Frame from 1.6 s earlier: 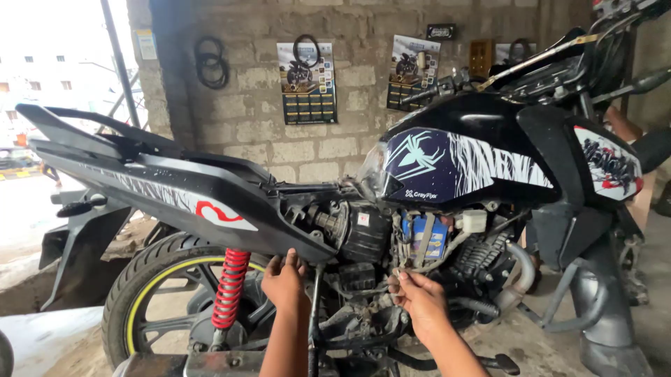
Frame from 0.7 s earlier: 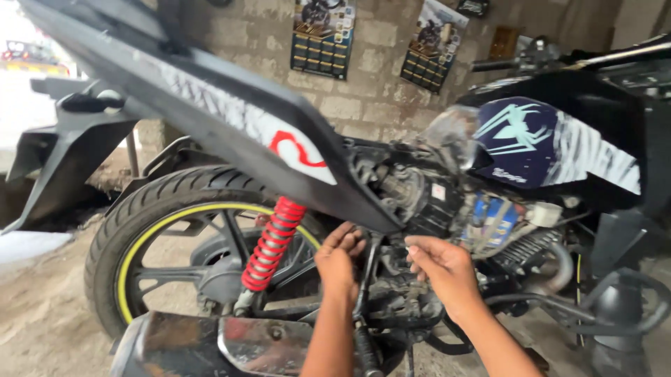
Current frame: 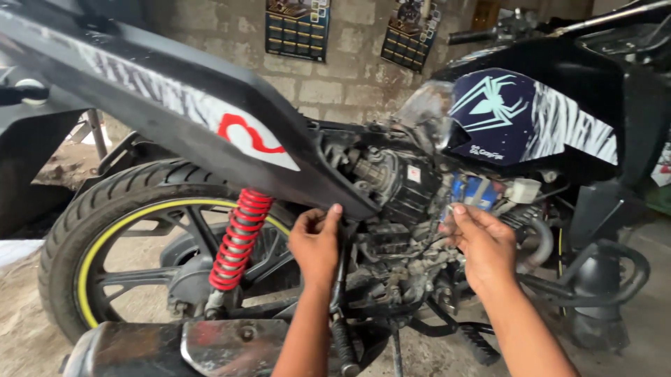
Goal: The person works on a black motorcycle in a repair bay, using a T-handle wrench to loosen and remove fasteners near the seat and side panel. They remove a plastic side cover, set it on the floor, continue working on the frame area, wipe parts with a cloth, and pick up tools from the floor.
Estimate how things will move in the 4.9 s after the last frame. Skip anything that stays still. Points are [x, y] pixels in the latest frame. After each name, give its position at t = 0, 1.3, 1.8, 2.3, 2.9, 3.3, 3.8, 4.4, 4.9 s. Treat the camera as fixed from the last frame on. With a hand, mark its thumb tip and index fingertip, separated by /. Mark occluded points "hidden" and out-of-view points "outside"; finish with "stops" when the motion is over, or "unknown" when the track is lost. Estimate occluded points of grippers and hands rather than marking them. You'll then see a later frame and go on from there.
left hand: [335, 208]/[327, 215] [327, 203]/[319, 207] [325, 199]/[317, 211] [325, 200]/[316, 204] [328, 203]/[321, 214] stops
right hand: [459, 211]/[454, 209] [328, 158]/[332, 152] [329, 152]/[332, 148] [329, 151]/[332, 147] [332, 155]/[336, 152] [329, 153]/[332, 152] stops

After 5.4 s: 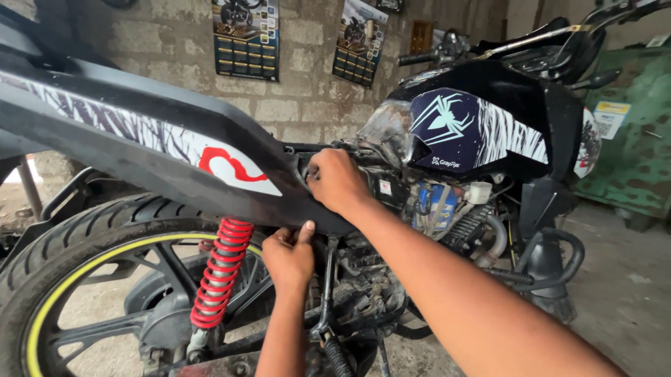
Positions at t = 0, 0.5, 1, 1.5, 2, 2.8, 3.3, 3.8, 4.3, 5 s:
left hand: [312, 223]/[303, 240] [311, 224]/[304, 240] [310, 219]/[299, 228] [316, 219]/[301, 228] [313, 219]/[305, 229] [315, 219]/[308, 233] [314, 220]/[307, 230] [318, 221]/[310, 236] [311, 218]/[299, 230] [388, 241]/[376, 247]
right hand: [312, 176]/[312, 174] [309, 178]/[317, 180] [313, 176]/[312, 174] [314, 176]/[319, 176] [312, 178]/[316, 175] [314, 178]/[317, 173] [312, 177]/[316, 179] [317, 176]/[318, 177] [311, 176]/[316, 175] [359, 221]/[359, 214]

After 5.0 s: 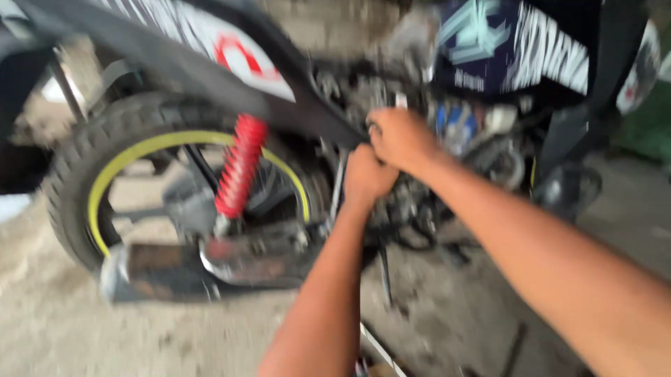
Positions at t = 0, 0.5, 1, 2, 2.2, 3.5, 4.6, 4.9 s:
silver T-handle wrench: [381, 351] [381, 351] outside outside outside [395, 185] [393, 161] [381, 167]
green-handled screwdriver: hidden [411, 370] outside outside hidden hidden hidden hidden
left hand: [397, 155]/[385, 161] [444, 329]/[439, 330] outside outside outside [336, 109]/[352, 142] [340, 110]/[358, 112] [336, 112]/[346, 128]
right hand: [371, 131]/[372, 125] [435, 296]/[430, 300] outside outside outside [366, 165]/[367, 182] [383, 78]/[376, 137] [374, 113]/[377, 155]

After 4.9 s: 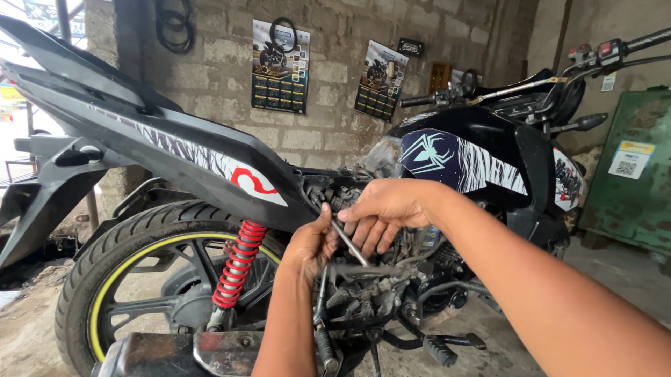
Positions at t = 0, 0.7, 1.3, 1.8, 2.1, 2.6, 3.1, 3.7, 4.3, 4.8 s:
silver T-handle wrench: [350, 245] [356, 257] [373, 257] [414, 334] outside outside outside stops
left hand: [325, 210]/[332, 221] [336, 213]/[341, 225] [346, 220]/[351, 223] [392, 291]/[395, 291] outside outside outside outside outside [392, 336]/[393, 336]
right hand: [342, 214]/[348, 238] [345, 241]/[355, 247] [363, 275]/[365, 282] [391, 348]/[389, 354] outside outside outside outside outside [401, 343]/[399, 339]

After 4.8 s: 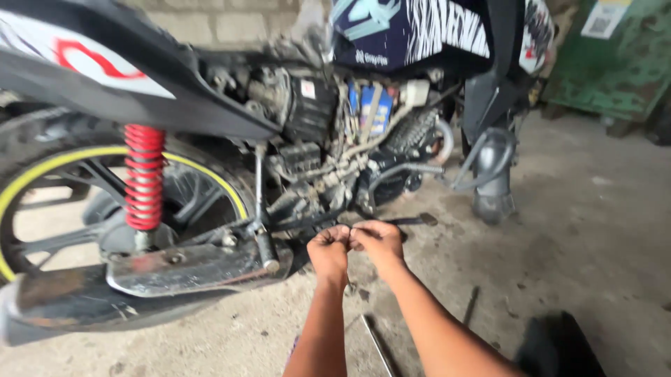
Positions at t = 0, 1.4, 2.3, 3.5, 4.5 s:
left hand: [346, 227]/[347, 228] [254, 153]/[236, 169] [235, 146]/[266, 173] [235, 144]/[273, 165] [228, 164]/[266, 157]
right hand: [354, 233]/[353, 229] [310, 178]/[308, 182] [273, 162]/[273, 162] [266, 156]/[270, 160] [274, 153]/[277, 163]

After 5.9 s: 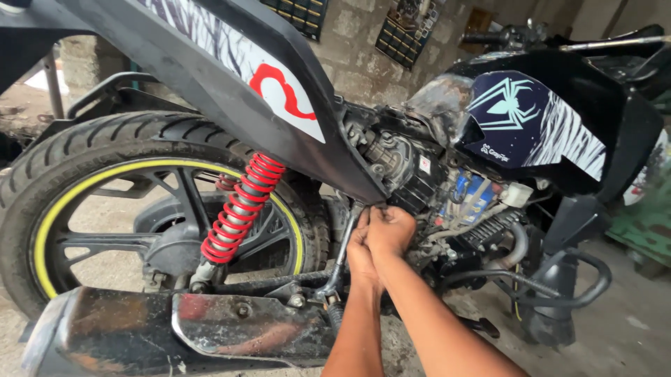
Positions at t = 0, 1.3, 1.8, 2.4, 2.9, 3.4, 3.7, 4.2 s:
left hand: [369, 228]/[372, 202] [373, 224]/[370, 204] [386, 217]/[388, 204] [384, 219]/[376, 202] [372, 221]/[374, 202] [369, 224]/[372, 204] [369, 228]/[373, 205] [372, 229]/[375, 205]
right hand: [374, 207]/[375, 218] [377, 207]/[376, 206] [374, 204]/[373, 208] [374, 202]/[374, 206] stops

